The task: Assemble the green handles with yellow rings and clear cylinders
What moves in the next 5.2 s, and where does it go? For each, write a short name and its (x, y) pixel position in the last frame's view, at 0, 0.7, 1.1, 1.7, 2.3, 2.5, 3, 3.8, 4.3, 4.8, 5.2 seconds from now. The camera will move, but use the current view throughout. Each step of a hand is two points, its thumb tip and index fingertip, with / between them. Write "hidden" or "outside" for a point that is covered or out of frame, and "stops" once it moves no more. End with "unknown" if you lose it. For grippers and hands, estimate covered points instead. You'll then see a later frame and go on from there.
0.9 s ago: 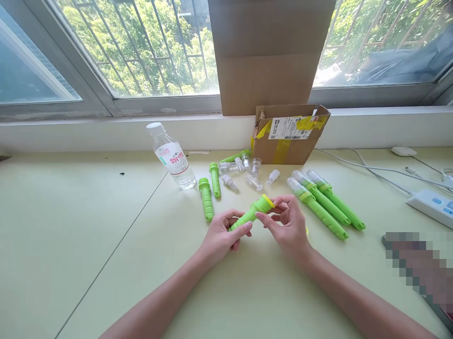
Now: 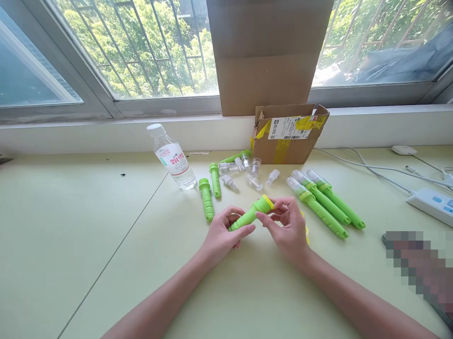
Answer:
left hand: (256, 224)/(245, 220) (251, 221)/(243, 227) (254, 221)/(251, 227) (250, 218)/(247, 233) (252, 217)/(244, 225) (251, 217)/(245, 225) (247, 214)/(241, 228) (249, 220)/(239, 224) (247, 216)/(240, 226) (248, 219)/(240, 228) (252, 222)/(242, 226)

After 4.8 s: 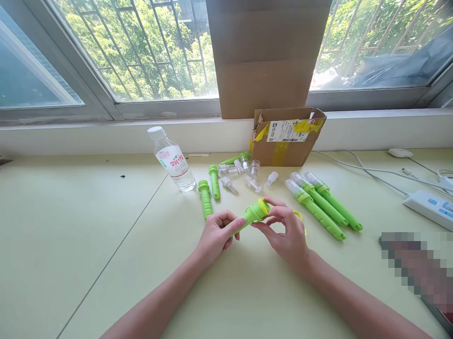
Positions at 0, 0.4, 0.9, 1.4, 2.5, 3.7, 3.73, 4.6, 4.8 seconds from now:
right hand: (257, 222)/(268, 217) (257, 221)/(268, 219) (263, 219)/(268, 217) stops

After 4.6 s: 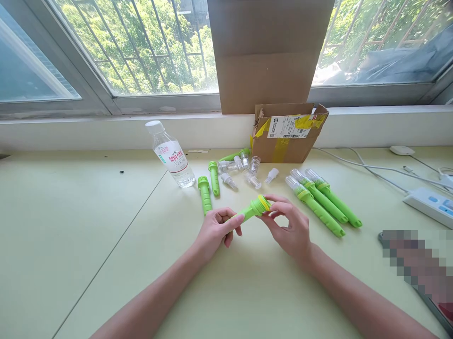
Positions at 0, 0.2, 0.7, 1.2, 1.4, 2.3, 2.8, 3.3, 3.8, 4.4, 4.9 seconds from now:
left hand: (245, 217)/(238, 227) (244, 216)/(237, 228) (243, 214)/(238, 231) (250, 223)/(238, 223) (249, 220)/(234, 225) (246, 215)/(244, 232) (251, 221)/(244, 228) (251, 223)/(246, 234) (252, 223)/(246, 221) (250, 219)/(249, 239) (245, 216)/(250, 231)

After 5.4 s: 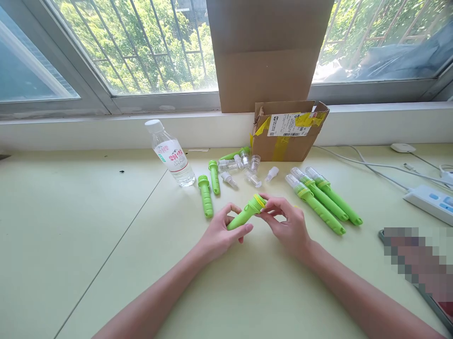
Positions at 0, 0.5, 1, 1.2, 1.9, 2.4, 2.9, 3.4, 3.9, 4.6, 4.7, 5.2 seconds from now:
left hand: (253, 223)/(244, 221) (251, 217)/(250, 223) (249, 216)/(251, 231) (251, 218)/(249, 220) (249, 219)/(245, 220) (249, 214)/(245, 229) (255, 224)/(241, 222) (251, 217)/(245, 227) (248, 213)/(251, 231) (254, 223)/(244, 224) (254, 223)/(247, 223) (252, 220)/(252, 230)

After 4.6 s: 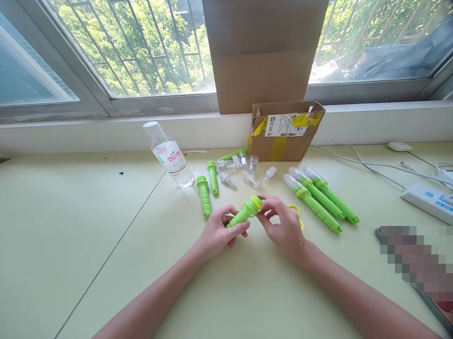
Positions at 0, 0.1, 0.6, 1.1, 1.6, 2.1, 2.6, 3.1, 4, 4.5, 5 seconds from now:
left hand: (251, 223)/(242, 224) (251, 222)/(245, 223) (249, 219)/(250, 230) (250, 226)/(242, 218) (248, 221)/(244, 218) (247, 218)/(247, 221) (246, 215)/(241, 216) (247, 218)/(242, 223) (242, 212)/(245, 228) (253, 225)/(241, 233) (249, 222)/(243, 235)

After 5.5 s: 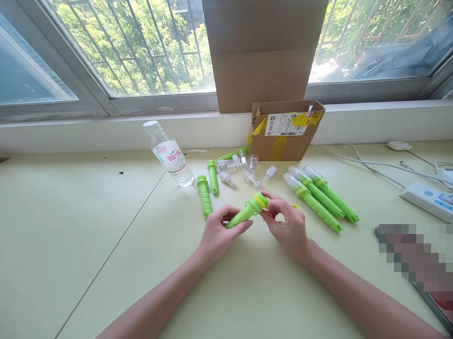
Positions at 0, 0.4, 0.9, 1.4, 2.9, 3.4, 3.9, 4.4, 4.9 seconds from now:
left hand: (252, 221)/(245, 220) (248, 216)/(246, 224) (246, 214)/(249, 226) (253, 220)/(242, 223) (254, 222)/(245, 223) (253, 221)/(252, 229) (255, 222)/(244, 223) (252, 218)/(253, 226) (248, 216)/(254, 224)

